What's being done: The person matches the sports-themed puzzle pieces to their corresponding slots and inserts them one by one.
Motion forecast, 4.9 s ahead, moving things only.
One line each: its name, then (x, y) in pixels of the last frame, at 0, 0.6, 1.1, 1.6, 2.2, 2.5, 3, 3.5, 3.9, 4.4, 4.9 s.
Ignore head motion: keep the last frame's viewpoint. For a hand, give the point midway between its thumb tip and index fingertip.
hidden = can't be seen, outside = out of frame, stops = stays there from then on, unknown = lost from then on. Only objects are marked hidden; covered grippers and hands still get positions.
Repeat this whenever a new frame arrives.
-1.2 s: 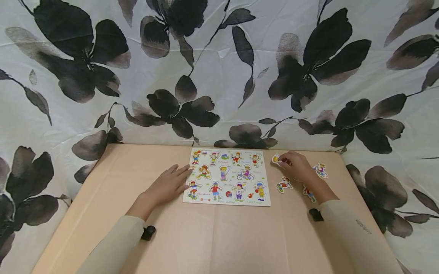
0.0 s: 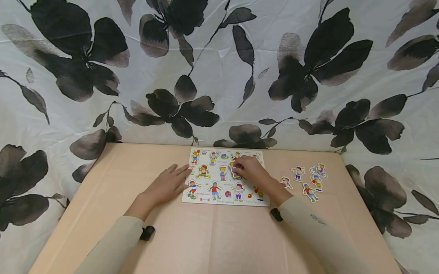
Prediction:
blond child in purple puzzle piece: (234, 169) (223, 173) stops
cyclist puzzle piece: (318, 170) (318, 170) (318, 170) (318, 170) (318, 170) (318, 170) (318, 170) (318, 172) (316, 169) (295, 169) (272, 170)
right hand: (232, 170) (221, 175) (220, 175) (230, 169) (272, 168) (299, 167) (319, 168) (321, 173) (319, 168) (298, 170) (273, 171)

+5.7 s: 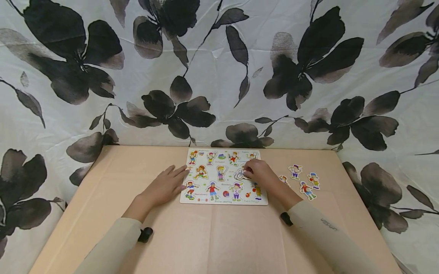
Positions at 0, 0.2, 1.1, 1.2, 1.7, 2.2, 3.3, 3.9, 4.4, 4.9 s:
skateboarder puzzle piece: (283, 180) (283, 180) (283, 180) (283, 180) (283, 180) (280, 183) (240, 179) (209, 184) (194, 191) (190, 192)
right hand: (243, 174) (241, 174) (248, 172) (252, 171) (277, 178) (282, 183) (238, 175) (203, 180) (190, 187) (187, 189)

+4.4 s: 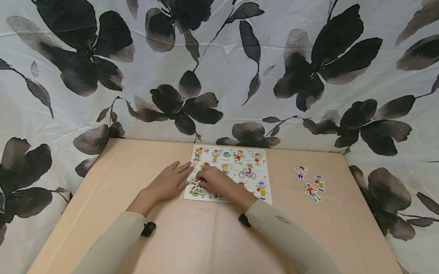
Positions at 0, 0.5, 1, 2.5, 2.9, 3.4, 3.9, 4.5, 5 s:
red-shirted skater puzzle piece: (313, 193) (313, 193) (313, 193) hidden hidden (311, 192) (306, 191) (282, 185) (256, 185)
right hand: (195, 183) (192, 185) (192, 186) (272, 182) (300, 186) (310, 193) (307, 192) (282, 186) (253, 184)

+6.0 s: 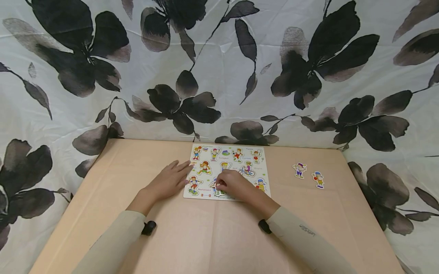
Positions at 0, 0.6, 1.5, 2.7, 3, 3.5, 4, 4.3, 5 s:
child in purple trousers puzzle piece: (300, 170) (300, 170) (300, 170) (300, 170) (300, 173) (289, 175) (265, 182) (252, 185) (240, 191)
right hand: (215, 187) (212, 188) (259, 173) (299, 172) (299, 172) (290, 173) (264, 180) (251, 185) (236, 192)

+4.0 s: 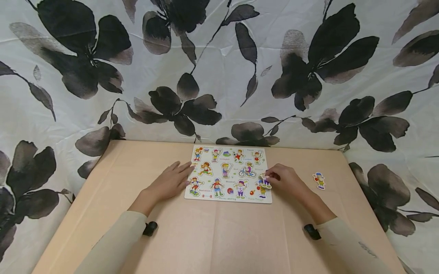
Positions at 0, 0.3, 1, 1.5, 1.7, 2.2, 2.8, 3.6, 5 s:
child in purple trousers puzzle piece: (265, 180) (253, 184) (241, 190) stops
basketball player puzzle piece: (320, 180) (320, 180) (320, 180) (320, 180) (320, 180) (319, 181) (319, 182) (315, 181) (263, 189)
right hand: (265, 179) (252, 184) (237, 192) (247, 186) (261, 183) (296, 176) (319, 180) (317, 182) (264, 189)

